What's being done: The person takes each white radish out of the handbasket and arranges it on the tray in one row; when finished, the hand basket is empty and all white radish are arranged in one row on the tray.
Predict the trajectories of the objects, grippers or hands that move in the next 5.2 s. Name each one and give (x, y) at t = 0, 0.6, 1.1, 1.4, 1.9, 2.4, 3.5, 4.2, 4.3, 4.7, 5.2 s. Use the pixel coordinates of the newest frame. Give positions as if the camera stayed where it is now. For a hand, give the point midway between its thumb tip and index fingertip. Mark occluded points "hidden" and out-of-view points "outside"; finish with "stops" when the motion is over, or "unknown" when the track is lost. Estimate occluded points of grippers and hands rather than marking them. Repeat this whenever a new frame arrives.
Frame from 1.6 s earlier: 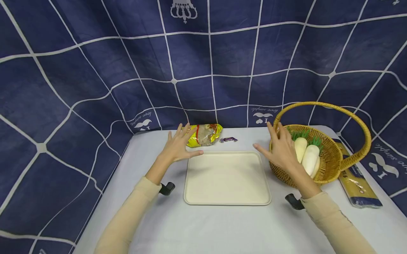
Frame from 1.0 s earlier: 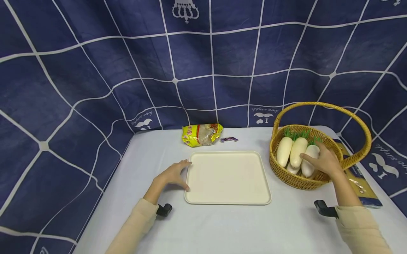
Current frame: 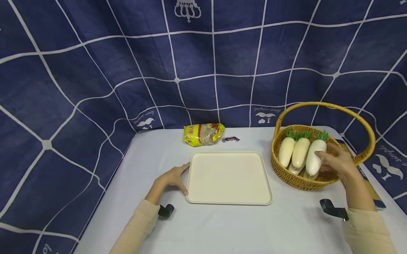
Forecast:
white radish with green leaves: (315, 157) (306, 160) (294, 162) (286, 163) (270, 163) (254, 162) (227, 163) (211, 171) (208, 172) (203, 176) (202, 178)
right hand: (325, 148) (315, 150) (301, 153) (292, 152) (274, 151) (257, 150) (228, 153) (210, 162) (207, 163) (201, 167) (200, 169)

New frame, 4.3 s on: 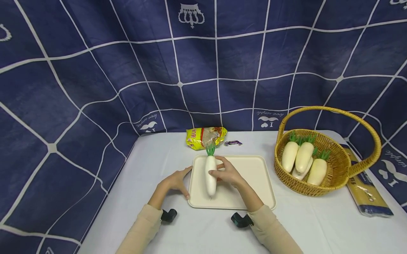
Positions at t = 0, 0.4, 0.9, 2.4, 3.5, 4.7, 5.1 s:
white radish with green leaves: (211, 176) (205, 179) (204, 181) stops
right hand: (210, 167) (204, 170) (202, 172) (214, 171) (292, 152) (308, 152) (310, 153)

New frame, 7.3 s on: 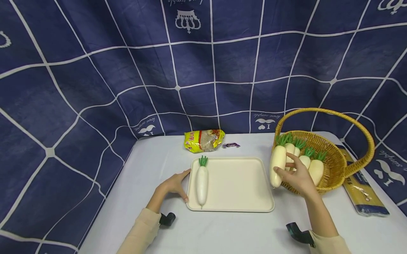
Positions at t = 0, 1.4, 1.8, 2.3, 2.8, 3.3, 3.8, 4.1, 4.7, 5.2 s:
cream radish with green leaves: (278, 166) (243, 167) (233, 170) (224, 175) (218, 179) (216, 181) stops
right hand: (281, 162) (244, 163) (234, 166) (224, 171) (217, 176) (215, 178) (213, 178) (213, 178) (214, 178) (233, 165)

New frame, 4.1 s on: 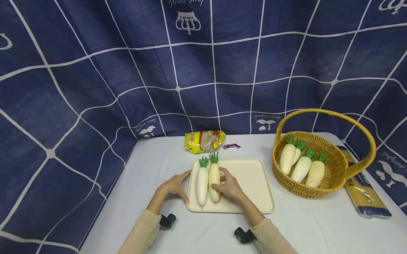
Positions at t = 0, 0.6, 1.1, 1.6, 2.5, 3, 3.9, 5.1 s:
right hand: (213, 179) (214, 179) (233, 166) (274, 149) (293, 147) (295, 143) (292, 145) (295, 145)

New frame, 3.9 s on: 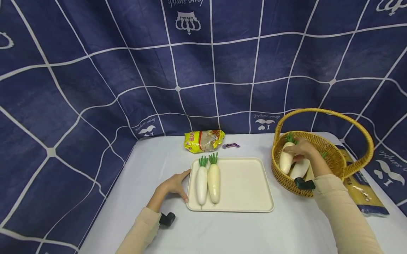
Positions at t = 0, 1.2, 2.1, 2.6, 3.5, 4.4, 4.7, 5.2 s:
cream radish with green leaves: (286, 158) (289, 160) (278, 173) (267, 179) (250, 184) (238, 185) (234, 187) (229, 185)
right hand: (291, 145) (294, 144) (281, 156) (267, 163) (250, 170) (237, 173) (232, 175) (228, 173)

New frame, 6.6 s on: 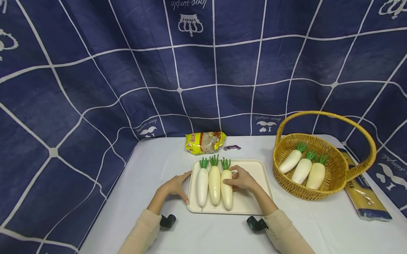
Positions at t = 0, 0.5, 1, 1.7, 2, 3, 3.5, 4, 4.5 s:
white radish with green leaves: (290, 162) (290, 162) (290, 162) (290, 162) (290, 162) (291, 160) (292, 160) (297, 157) (298, 158)
right hand: (225, 178) (240, 172) (266, 156) (292, 146) (296, 145) unknown

